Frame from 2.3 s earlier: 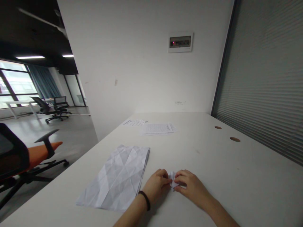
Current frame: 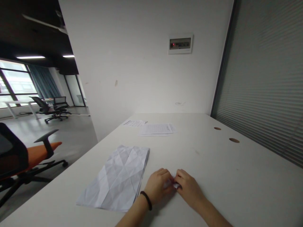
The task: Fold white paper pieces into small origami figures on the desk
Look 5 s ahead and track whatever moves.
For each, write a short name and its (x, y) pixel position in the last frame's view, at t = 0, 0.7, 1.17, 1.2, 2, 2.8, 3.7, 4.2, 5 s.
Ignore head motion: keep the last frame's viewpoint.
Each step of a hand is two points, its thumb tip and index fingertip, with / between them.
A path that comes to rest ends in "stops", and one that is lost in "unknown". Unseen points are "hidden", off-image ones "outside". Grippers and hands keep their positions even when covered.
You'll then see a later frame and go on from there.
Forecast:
small white origami boat: (175, 184) (173, 180) (172, 179) (172, 178) (171, 175) (172, 176) (175, 173) (207, 160) (208, 161)
left hand: (172, 186)/(175, 183) (169, 177)/(171, 179) (170, 181)/(172, 174) (171, 183)/(172, 174) (169, 173)/(169, 175) (163, 172)/(164, 175) (160, 173)/(162, 169) (148, 168)/(148, 161) (140, 174)/(139, 161)
right hand: (181, 185)/(173, 185) (174, 175)/(173, 178) (175, 177)/(172, 177) (175, 176)/(173, 177) (173, 179)/(173, 174) (180, 175)/(180, 177) (186, 170)/(185, 173) (214, 163)/(214, 164) (186, 174)/(182, 170)

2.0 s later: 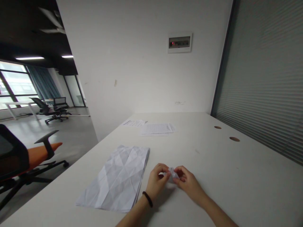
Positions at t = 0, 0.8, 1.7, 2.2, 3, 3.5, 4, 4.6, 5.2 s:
small white origami boat: (171, 175) (172, 176) (175, 172) (207, 159) stops
creased white paper sheet: (119, 175) (119, 175) (119, 175) (119, 175) (119, 175) (118, 175) (118, 175) (145, 170) (175, 183)
left hand: (169, 172)/(170, 175) (163, 172)/(164, 175) (160, 172)/(163, 168) (148, 168)/(148, 161) (140, 174)/(139, 161) (142, 176)/(139, 165) (139, 170)/(138, 170) (155, 171)/(157, 175) (164, 183)/(167, 168)
right hand: (173, 179)/(173, 174) (180, 174)/(181, 177) (186, 170)/(185, 172) (214, 162)/(214, 163) (187, 174)/(182, 169) (185, 175)/(181, 172) (186, 175)/(182, 173) (183, 168)/(182, 158) (196, 167)/(191, 158)

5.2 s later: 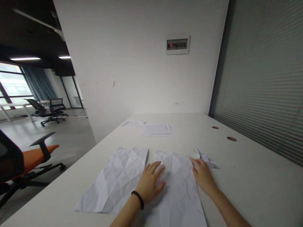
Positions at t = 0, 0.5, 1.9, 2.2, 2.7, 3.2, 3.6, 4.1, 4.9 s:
creased white paper sheet: (174, 184) (172, 184) (175, 189) (173, 188) (171, 190) (171, 190) (171, 188) (175, 188) (167, 188)
left hand: (164, 184)/(166, 169) (162, 181)/(161, 169) (148, 174)/(156, 177) (151, 176)/(160, 173) (171, 191)/(169, 173) (170, 190)/(166, 170) (168, 188)/(163, 169) (171, 195)/(174, 180) (156, 172)/(151, 155)
right hand: (194, 167)/(189, 159) (178, 180)/(178, 167) (195, 165)/(192, 166) (185, 173)/(180, 168) (173, 186)/(173, 170) (175, 185)/(175, 169) (177, 182)/(178, 167) (186, 170)/(182, 159) (176, 197)/(170, 179)

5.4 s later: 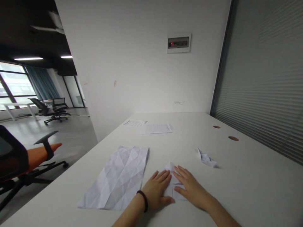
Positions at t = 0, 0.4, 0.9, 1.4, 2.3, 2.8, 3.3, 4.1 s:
creased white paper sheet: (172, 183) (172, 180) (171, 181) (171, 176) (172, 177) (171, 181) (168, 170) (171, 177)
left hand: (176, 207)/(174, 176) (171, 193)/(172, 179) (159, 178)/(162, 178) (151, 178)/(162, 175) (157, 172)/(161, 171) (160, 180)/(163, 166) (165, 168)/(154, 152) (167, 182)/(168, 167)
right hand: (175, 188)/(171, 172) (180, 198)/(174, 180) (182, 175)/(182, 179) (187, 180)/(181, 181) (185, 172)/(182, 175) (182, 181)/(181, 169) (182, 165)/(187, 158) (188, 185)/(173, 177)

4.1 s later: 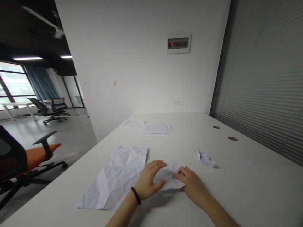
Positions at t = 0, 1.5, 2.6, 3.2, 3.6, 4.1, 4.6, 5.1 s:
creased white paper sheet: (170, 177) (170, 178) (170, 186) (172, 191) (172, 191) (172, 189) (171, 177) (180, 168)
left hand: (167, 182)/(168, 167) (165, 176)/(168, 178) (164, 198)/(167, 174) (171, 195)/(169, 175) (169, 196)/(170, 175) (171, 207)/(167, 166) (171, 178)/(156, 153) (158, 165)/(156, 154)
right hand: (187, 185)/(172, 177) (175, 182)/(171, 171) (184, 189)/(171, 175) (184, 197)/(173, 190) (172, 196)/(171, 185) (178, 189)/(170, 172) (177, 173)/(175, 163) (184, 172)/(178, 167)

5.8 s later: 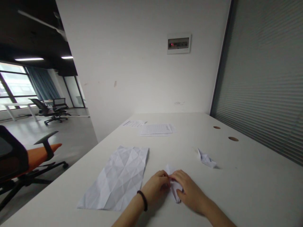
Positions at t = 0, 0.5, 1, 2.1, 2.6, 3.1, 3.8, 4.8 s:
creased white paper sheet: (173, 185) (174, 185) (174, 184) (177, 194) (179, 203) (177, 202) (171, 170) (172, 185)
left hand: (167, 187)/(171, 189) (171, 198)/(174, 200) (172, 197)/(175, 187) (167, 188)/(171, 176) (172, 202)/(174, 177) (170, 192)/(169, 184) (161, 164)/(159, 167) (170, 204)/(172, 185)
right hand: (181, 192)/(168, 178) (177, 189)/(176, 189) (181, 200)/(174, 188) (178, 189)/(174, 176) (177, 188)/(174, 178) (177, 182)/(174, 167) (174, 184)/(172, 171) (184, 189)/(173, 185)

